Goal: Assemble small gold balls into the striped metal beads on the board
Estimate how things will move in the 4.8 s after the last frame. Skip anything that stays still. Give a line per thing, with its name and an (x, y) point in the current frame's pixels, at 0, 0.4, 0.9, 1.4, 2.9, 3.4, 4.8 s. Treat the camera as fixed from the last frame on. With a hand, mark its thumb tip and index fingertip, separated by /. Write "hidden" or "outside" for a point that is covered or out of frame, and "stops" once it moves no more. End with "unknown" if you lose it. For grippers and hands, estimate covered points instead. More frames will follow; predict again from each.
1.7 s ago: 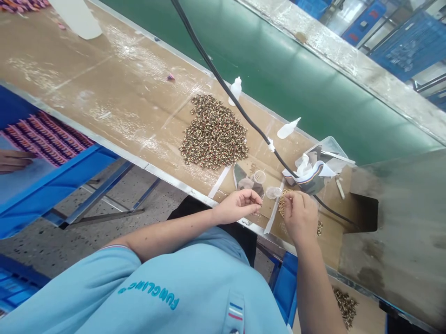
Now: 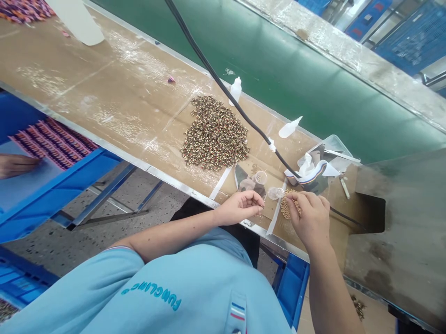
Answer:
metal tweezers: (343, 156) (343, 156) (343, 156) (343, 156) (328, 250) (276, 246) hidden
left hand: (267, 211)/(261, 207) (267, 211)/(261, 207) (270, 211)/(262, 207) (270, 210)/(263, 207) (269, 212)/(262, 207) (267, 214)/(263, 209) (267, 222)/(261, 216)
right hand: (288, 197)/(288, 198) (290, 204)/(289, 205) (329, 207)/(324, 208) (351, 189)/(352, 188) (334, 255)/(336, 247) (274, 239)/(276, 234) unknown

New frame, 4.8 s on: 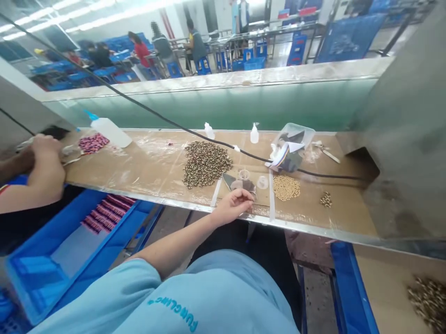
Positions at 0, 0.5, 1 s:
left hand: (254, 203)/(251, 202) (234, 205)/(240, 210) (237, 202)/(240, 208)

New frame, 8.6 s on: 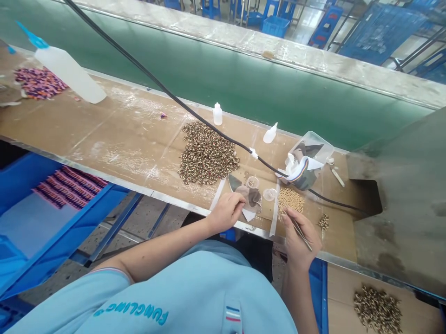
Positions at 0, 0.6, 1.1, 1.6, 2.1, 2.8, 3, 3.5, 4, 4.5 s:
metal tweezers: (298, 230) (298, 222) (294, 226) (293, 224) (293, 223) (294, 221) (296, 221) (296, 226) (280, 238) (276, 233)
left hand: (241, 204)/(244, 205) (242, 203)/(246, 202) (243, 204)/(246, 203) (242, 204)/(247, 203) (243, 204)/(247, 203) (243, 204)/(246, 203) (243, 204)/(247, 202) (245, 209)/(250, 208) (251, 204)/(250, 207) (246, 205)/(246, 209)
right hand: (283, 216)/(287, 211) (284, 210)/(287, 211) (280, 211)/(283, 212) (280, 210)/(282, 210) (279, 210)/(282, 210) (282, 209)/(283, 210) (283, 208)/(285, 210) (286, 214)/(288, 217) (268, 229)/(270, 229) (263, 224)/(265, 224)

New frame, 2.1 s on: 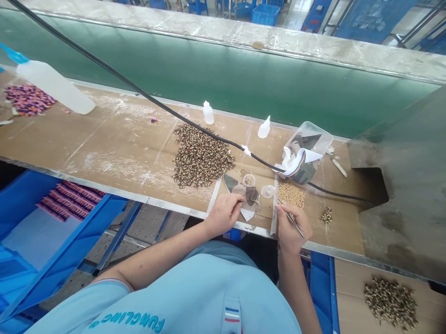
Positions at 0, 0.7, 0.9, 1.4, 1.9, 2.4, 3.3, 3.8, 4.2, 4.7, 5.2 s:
metal tweezers: (293, 221) (294, 218) (296, 218) (296, 224) (279, 237) (275, 232) (278, 236) (239, 231) (238, 207) (243, 208) (245, 208)
left hand: (240, 204)/(244, 202) (239, 204)/(244, 203) (240, 204)/(244, 202) (243, 209)/(247, 207) (248, 203)/(248, 206) (244, 205)/(244, 209) (225, 186)/(231, 187) (231, 182)/(231, 184) (233, 178)/(235, 180) (233, 179)/(234, 183) (232, 192)/(233, 196)
right hand: (278, 207)/(280, 207) (280, 207)/(282, 207) (282, 205)/(284, 207) (284, 212)/(287, 214) (267, 228)/(269, 228) (262, 223)/(264, 223) (264, 228)/(269, 227) (226, 219)/(225, 219) (229, 197)/(231, 196) (233, 198)/(235, 196) (235, 200)/(238, 198)

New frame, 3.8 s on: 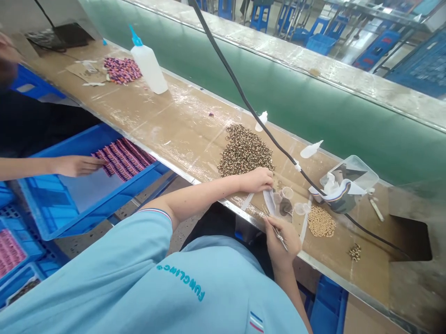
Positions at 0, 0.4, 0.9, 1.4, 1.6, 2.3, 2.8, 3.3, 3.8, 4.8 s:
metal tweezers: (279, 236) (278, 214) (281, 216) (282, 217) (282, 220) (289, 231) (283, 235) (287, 229) (289, 237) (290, 238)
left hand: (271, 189)/(268, 191) (275, 186)/(275, 189) (275, 187)/(274, 191) (269, 198)/(269, 202) (269, 199)/(268, 203) (266, 198)/(268, 199) (273, 205)/(269, 205) (270, 208)/(269, 207) (270, 206)/(267, 207) (270, 205)/(264, 210)
right hand: (267, 221)/(266, 220) (271, 202)/(271, 202) (273, 204)/(275, 203) (275, 206)/(276, 206) (274, 209)/(273, 209) (280, 221)/(280, 219) (277, 228)/(277, 227) (280, 221)/(280, 221) (280, 228)/(281, 229) (284, 228)/(279, 227)

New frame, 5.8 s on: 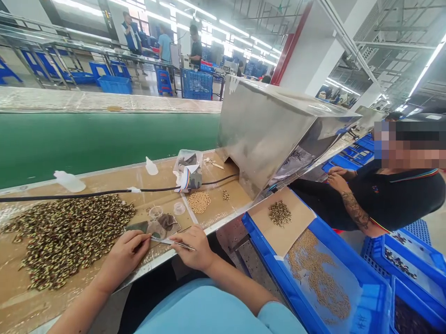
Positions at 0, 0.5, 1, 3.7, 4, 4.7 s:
metal tweezers: (176, 243) (215, 240) (231, 214) hidden hidden hidden
left hand: (150, 238)/(151, 241) (152, 241)/(152, 238) (144, 236)/(147, 236) (166, 228)/(168, 228) (165, 231)/(165, 233) (166, 230)/(167, 233)
right hand: (168, 247)/(167, 241) (203, 239)/(202, 239) (225, 213)/(224, 208) unknown

